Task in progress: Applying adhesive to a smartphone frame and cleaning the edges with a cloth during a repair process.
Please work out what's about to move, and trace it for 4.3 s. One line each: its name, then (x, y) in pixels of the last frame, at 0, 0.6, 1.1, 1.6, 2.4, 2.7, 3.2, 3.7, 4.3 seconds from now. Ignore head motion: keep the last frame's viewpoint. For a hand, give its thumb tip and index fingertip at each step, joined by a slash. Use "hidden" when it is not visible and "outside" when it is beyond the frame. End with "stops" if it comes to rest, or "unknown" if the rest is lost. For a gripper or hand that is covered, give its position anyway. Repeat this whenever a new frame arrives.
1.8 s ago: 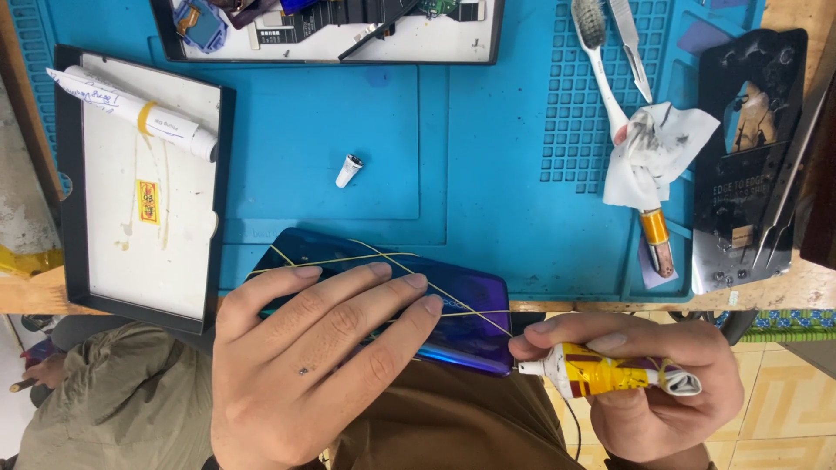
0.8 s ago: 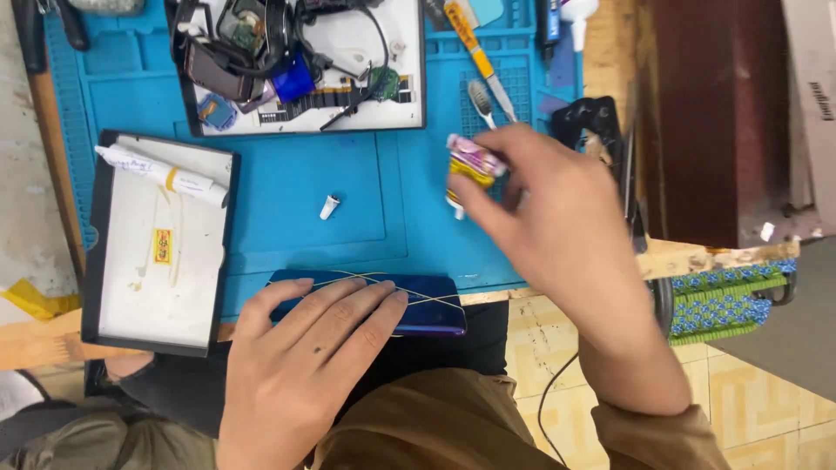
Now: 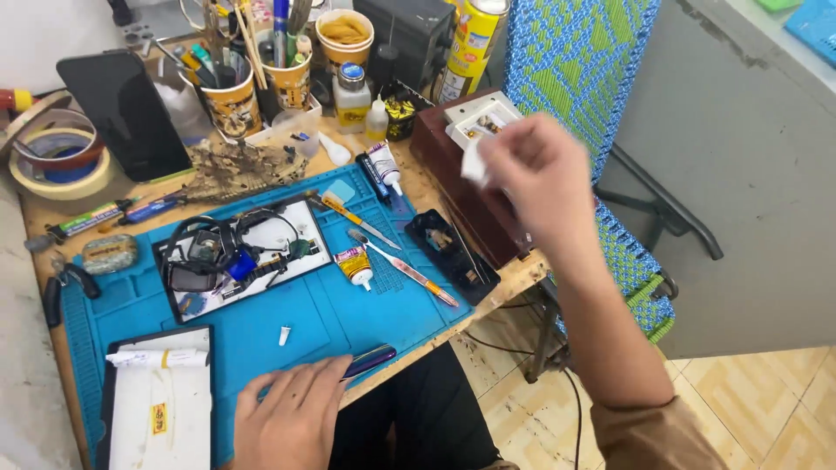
blue-purple smartphone with rubber bands: (327, 373) (318, 376) (321, 373) (325, 368) (322, 370) (324, 361) (327, 368) (324, 369) (307, 388)
small white cleaning cloth: (475, 163) hidden hidden hidden (399, 372) (411, 362) (447, 379) (387, 392) (413, 258)
left hand: (347, 388)/(345, 360) (332, 382)/(338, 356) (397, 339)/(404, 316) (337, 372)/(347, 358) (339, 367)/(345, 357) (331, 362)/(346, 354) (333, 367)/(346, 363) (335, 368)/(345, 363) (292, 412)/(286, 372)

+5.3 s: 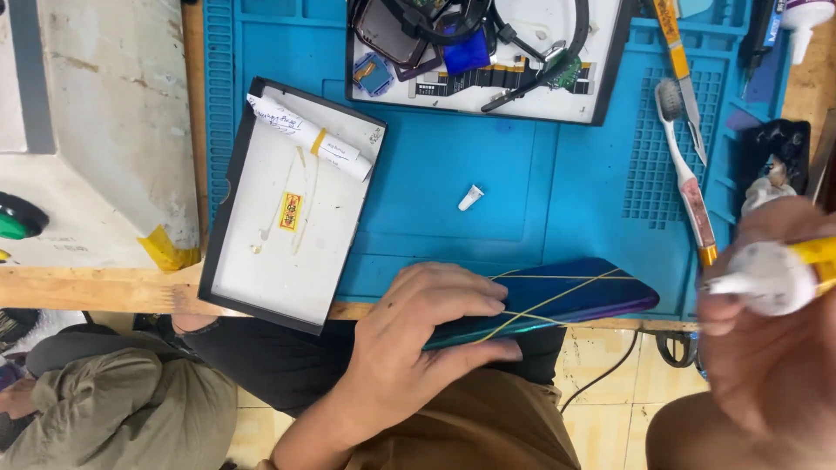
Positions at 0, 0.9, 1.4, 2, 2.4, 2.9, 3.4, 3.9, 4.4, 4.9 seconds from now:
blue-purple smartphone with rubber bands: (533, 305) (512, 290) (498, 292) (500, 295) (500, 297) (492, 302) (488, 305) (476, 307) stops
yellow and purple glue tube: (792, 274) (689, 344) (607, 373) (604, 374) (601, 373) (595, 372) (578, 370) (559, 369) (531, 371) (513, 368)
left hand: (515, 356)/(493, 303) (483, 345)/(482, 301) (474, 344)/(478, 307) (478, 350)/(480, 308) (471, 350)/(479, 311) (468, 357)/(473, 312) (469, 362)/(470, 313) (457, 360)/(465, 316) (458, 339)/(462, 319) (451, 341)/(463, 320)
right hand: (815, 286)/(798, 244) (692, 354)/(681, 306) (619, 406)/(587, 333) (613, 406)/(588, 333) (614, 410)/(591, 333) (612, 412)/(589, 335) (588, 412)/(569, 333) (569, 408)/(547, 333) (546, 408)/(517, 335) (529, 405)/(496, 332)

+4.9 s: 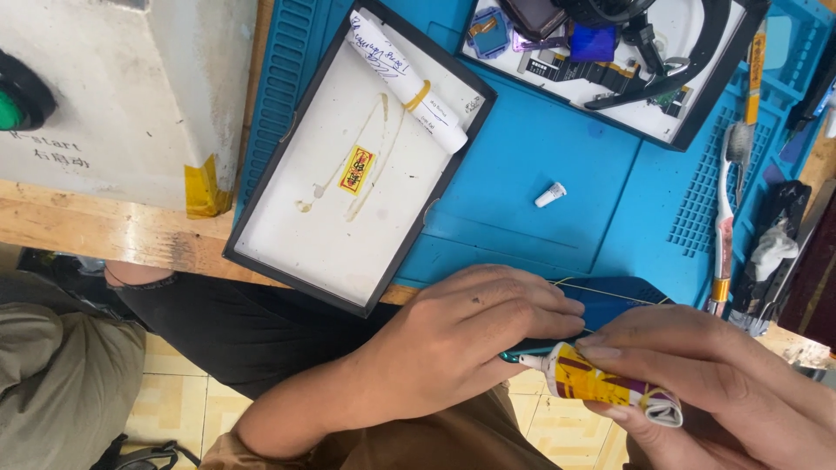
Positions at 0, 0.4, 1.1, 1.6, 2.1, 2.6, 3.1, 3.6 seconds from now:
blue-purple smartphone with rubber bands: (585, 320) (587, 320) (596, 320) (608, 325) (624, 347) (630, 353) (615, 335) (600, 329)
yellow and purple glue tube: (596, 380) (612, 382) (635, 379) outside (679, 192) stops
small white cleaning cloth: (773, 249) (773, 249) (773, 249) (773, 249) (771, 295) (767, 356) (598, 349) (568, 341)
left hand: (544, 346)/(569, 328) (549, 352)/(569, 328) (563, 378)/(576, 326) (561, 373)/(577, 329) (587, 390)/(612, 349) (583, 396)/(601, 360) (574, 383)/(592, 343) (565, 372)/(581, 335)
right hand: (619, 421)/(592, 343) (630, 418)/(606, 342) (652, 412)/(641, 344) (794, 339)/(795, 337) outside (808, 381)/outside (595, 397)/(606, 371) (597, 408)/(579, 359)

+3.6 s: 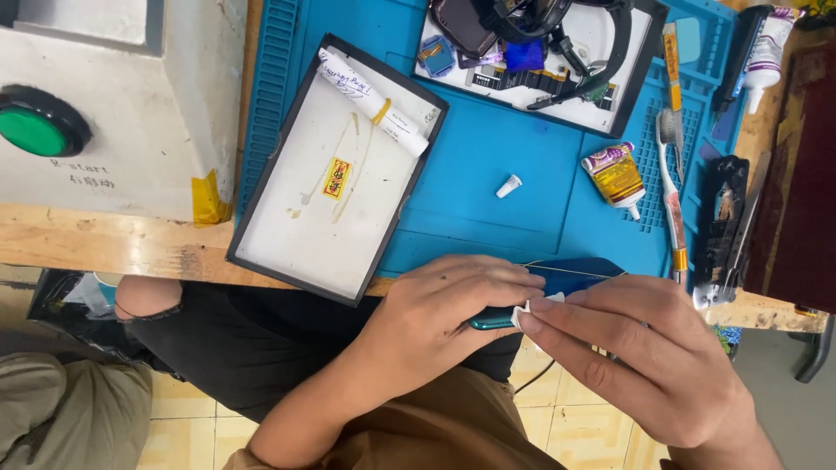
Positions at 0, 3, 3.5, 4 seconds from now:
blue-purple smartphone with rubber bands: (549, 292) (581, 294) (584, 291) (573, 290)
small white cleaning cloth: (530, 312) hidden hidden (672, 382)
left hand: (526, 334)/(532, 298) (559, 333)/(562, 295) (557, 337)/(562, 294) (540, 334)/(548, 298)

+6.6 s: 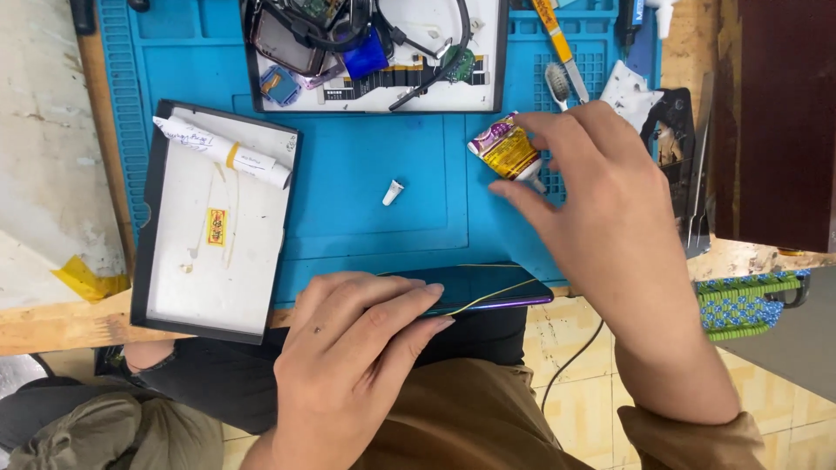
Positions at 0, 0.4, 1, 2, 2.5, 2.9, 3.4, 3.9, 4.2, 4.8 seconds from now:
blue-purple smartphone with rubber bands: (444, 290) (445, 282) (443, 274) (439, 279) (436, 280) (434, 277) (436, 279) (428, 280) stops
yellow and purple glue tube: (508, 151) (572, 143) (676, 323) (600, 340) (616, 335) (612, 330) (592, 326) (568, 325) (548, 328) (568, 325)
left hand: (446, 322)/(438, 293) (435, 310)/(432, 280) (436, 295)/(428, 273) (438, 300)/(434, 280) (434, 300)/(429, 279) (434, 295)/(428, 281) (434, 299)/(433, 283) stops
right hand: (499, 186)/(523, 121) (585, 160)/(593, 81) (610, 345)/(665, 288) (604, 370)/(572, 297) (616, 361)/(587, 282) (610, 345)/(585, 285) (592, 339)/(573, 287) (570, 338)/(553, 288) (554, 330)/(529, 286) (577, 342)/(550, 286)

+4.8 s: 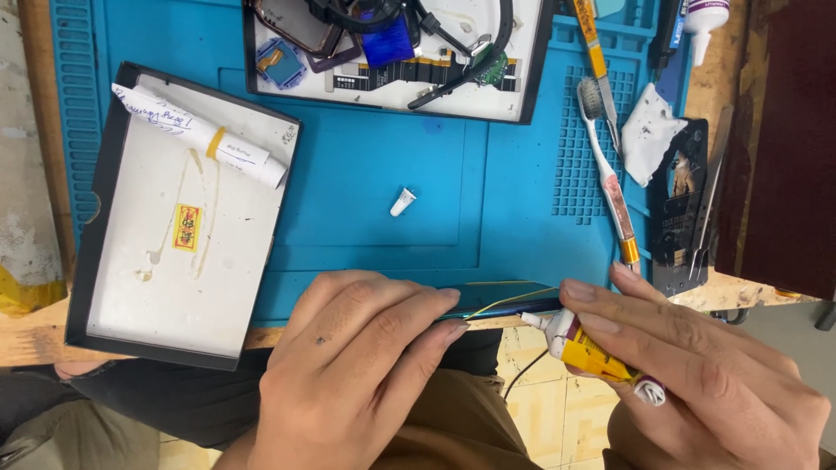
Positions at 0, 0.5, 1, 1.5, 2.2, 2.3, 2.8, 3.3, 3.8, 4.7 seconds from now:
yellow and purple glue tube: (590, 352) (630, 344) (652, 343) (640, 345) (628, 345) (629, 344) (625, 348) (617, 349) (624, 349) (581, 361)
left hand: (454, 327)/(452, 302) (455, 324)/(456, 301) (458, 305)/(455, 291) (446, 321)/(449, 290) (446, 315)/(447, 292) (447, 316)/(449, 289) (452, 318)/(452, 294) (456, 316)/(454, 295) (451, 309)/(453, 298) (452, 327)/(451, 303)
right hand: (613, 378)/(587, 313) (620, 362)/(636, 313) (630, 355)/(649, 314) (585, 336)/(639, 315) (591, 356)/(624, 317) (593, 352)/(622, 314) (604, 369)/(600, 310) (610, 368)/(600, 315) (619, 372)/(602, 312) (579, 376)/(554, 311)

